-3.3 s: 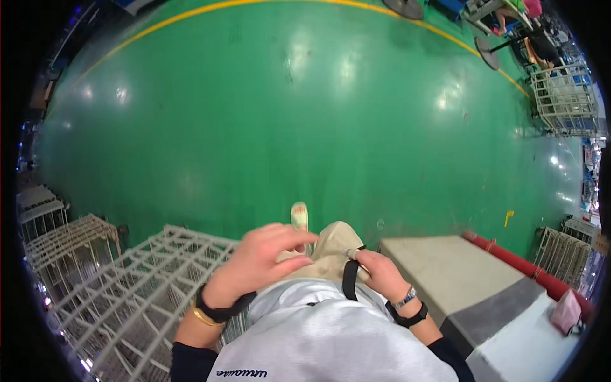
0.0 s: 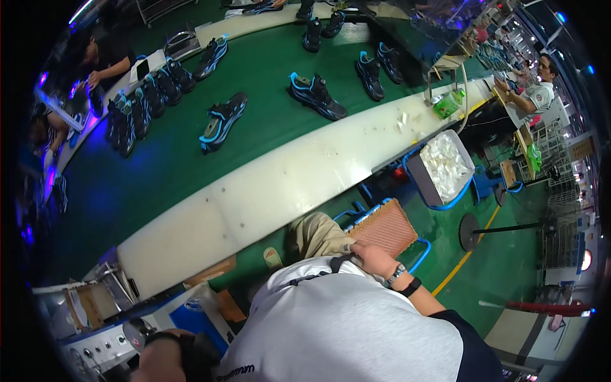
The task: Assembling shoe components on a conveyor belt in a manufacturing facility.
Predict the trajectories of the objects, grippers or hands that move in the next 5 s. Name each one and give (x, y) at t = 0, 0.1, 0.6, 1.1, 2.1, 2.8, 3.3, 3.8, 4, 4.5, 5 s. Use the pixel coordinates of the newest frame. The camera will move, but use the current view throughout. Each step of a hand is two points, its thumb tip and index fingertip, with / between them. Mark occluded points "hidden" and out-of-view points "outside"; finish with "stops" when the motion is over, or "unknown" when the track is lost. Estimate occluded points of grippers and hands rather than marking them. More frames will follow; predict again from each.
black and blue dial sneaker: (223, 121) (223, 121) (219, 132) (231, 128) (346, 134) (352, 130) (356, 129) stops
black and blue dial sneaker: (317, 96) (317, 96) (322, 78) (328, 86) (379, 154) stops
right hand: (357, 259)/(351, 250) (361, 246)/(354, 235) (334, 120)/(338, 98) (327, 102)/(321, 97) (379, 157)/(369, 140) (353, 139)/(342, 113) (359, 134)/(350, 119) (351, 132)/(352, 122) stops

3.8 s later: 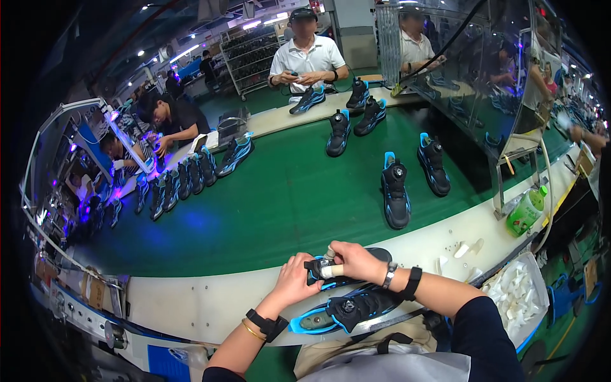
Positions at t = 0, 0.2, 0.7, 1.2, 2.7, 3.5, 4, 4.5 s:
left hand: (323, 284)/(316, 263) (321, 285)/(315, 264) (319, 287)/(314, 261) (329, 288)/(318, 256) (333, 327)/(325, 308) stops
right hand: (329, 273)/(335, 258) (330, 278)/(336, 260) (323, 276)/(331, 257) (331, 273)/(332, 257) (360, 321)/(346, 282) (354, 317)/(342, 296) (350, 325)/(343, 300) (346, 317)/(341, 296)

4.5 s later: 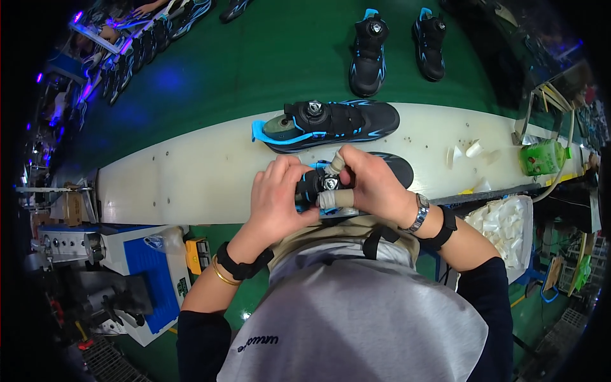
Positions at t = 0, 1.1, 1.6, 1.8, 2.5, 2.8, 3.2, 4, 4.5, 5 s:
black and blue dial sneaker: (344, 185) (344, 177) (350, 168) (359, 170) (342, 171) stops
small white heel insert: (453, 156) (453, 156) (441, 144) (439, 148) (305, 181) (287, 179) (249, 122) (245, 129) (242, 135) (242, 135)
small white heel insert: (474, 149) (474, 149) (474, 149) (474, 149) (474, 149) (474, 149) (474, 149) (474, 149) (443, 136) (328, 214)
left hand: (313, 207)/(310, 173) (323, 206)/(308, 163) (322, 201)/(315, 155) (320, 192)/(316, 127) (298, 181)/(320, 179) (285, 176)/(299, 177) (254, 133)/(254, 127) (241, 129)/(240, 122) (280, 173)/(276, 155) (314, 204)/(317, 214)
right hand: (333, 194)/(330, 162) (330, 193)/(329, 170) (446, 152)/(450, 140) (439, 155)/(438, 147) (314, 187)/(312, 178) (295, 193)/(266, 159) (270, 142)/(249, 116) (481, 152)/(484, 132) (453, 143)/(455, 138) (348, 237)/(336, 186)

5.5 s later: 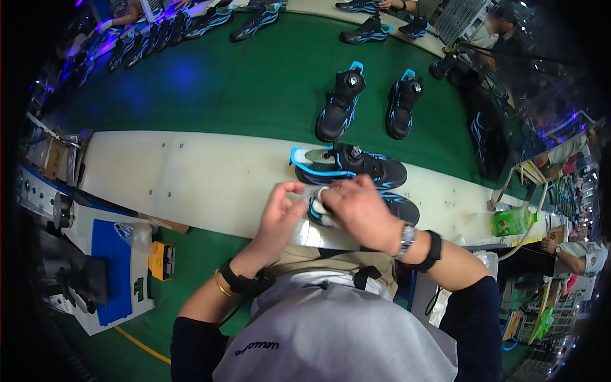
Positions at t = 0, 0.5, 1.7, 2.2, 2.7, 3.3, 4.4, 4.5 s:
black and blue dial sneaker: (349, 166) (349, 166) (272, 158) (259, 133) (284, 75) (281, 28) stops
black and blue dial sneaker: (368, 210) (360, 208) (250, 186) (226, 146) (255, 65) (246, 34) stops
black and blue dial sneaker: (340, 103) (340, 103) (340, 103) (340, 103) (340, 103) (340, 103) (366, 199) (368, 201)
black and blue dial sneaker: (403, 104) (403, 104) (403, 104) (403, 104) (403, 104) (403, 104) (387, 176) (388, 176)
small white heel insert: (301, 156) (301, 156) (237, 114) (246, 87) (291, 46) hidden hidden hidden
small white heel insert: (316, 203) (313, 198) (218, 132) (222, 99) (259, 45) hidden hidden hidden
left hand: (304, 199)/(305, 188) (316, 202)/(314, 192) (239, 183)/(224, 169) (242, 186)/(206, 152) (284, 113)/(256, 81) (312, 60)/(305, 52) (369, 202)/(360, 187) (373, 206)/(364, 190)
right hand: (333, 210)/(327, 198) (365, 197)/(369, 141) (270, 181)/(267, 132) (274, 205)/(278, 141) (294, 135)/(284, 108) (389, 99)/(414, 86) (398, 193)/(409, 146) (399, 194)/(409, 147)

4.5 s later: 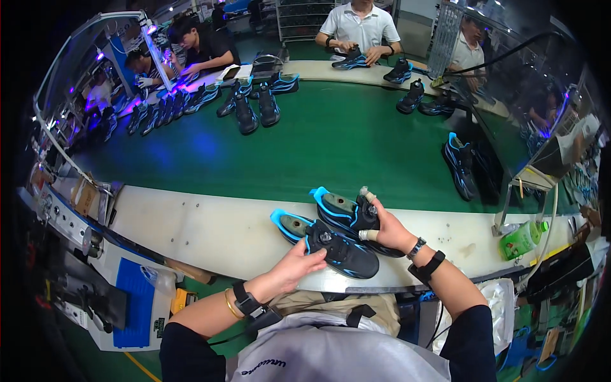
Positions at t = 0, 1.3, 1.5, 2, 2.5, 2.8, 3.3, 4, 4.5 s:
left hand: (326, 249)/(324, 236) (324, 228)/(329, 204) (326, 231)/(331, 202) (327, 225)/(332, 202) (333, 229)/(337, 205) (333, 229)/(337, 205) (334, 233)/(341, 203) (337, 227)/(343, 204) (291, 240)/(296, 219)
right hand: (360, 237)/(366, 191) (347, 234)/(358, 192) (341, 230)/(343, 196) (343, 221)/(348, 208) (347, 225)/(356, 212) (348, 225)/(353, 208) (345, 222)/(357, 212) (350, 221)/(356, 201) (340, 250)/(352, 220)

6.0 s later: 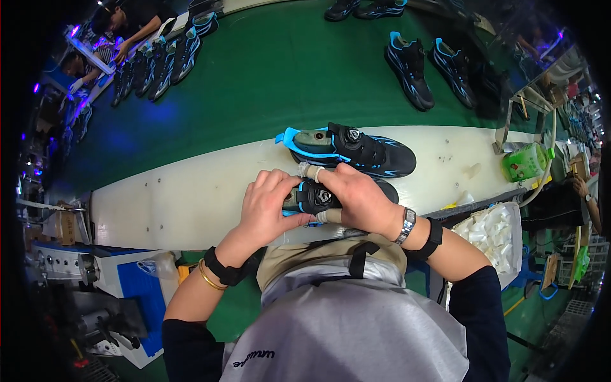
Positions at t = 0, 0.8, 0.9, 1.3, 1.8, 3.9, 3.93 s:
black and blue dial sneaker: (336, 199) (332, 196) (332, 200) (334, 197) (331, 198) (340, 183) (340, 183)
left hand: (308, 220)/(299, 184) (303, 212)/(302, 182) (305, 212)/(304, 183) (312, 225)/(308, 179) (311, 219)/(305, 179) (327, 229)/(327, 221) (323, 222)/(321, 216)
right hand: (325, 216)/(314, 174) (324, 212)/(335, 187) (330, 210)/(335, 186) (324, 207)/(337, 185) (328, 205)/(341, 187) (351, 222)/(333, 162) (353, 212)/(338, 152)

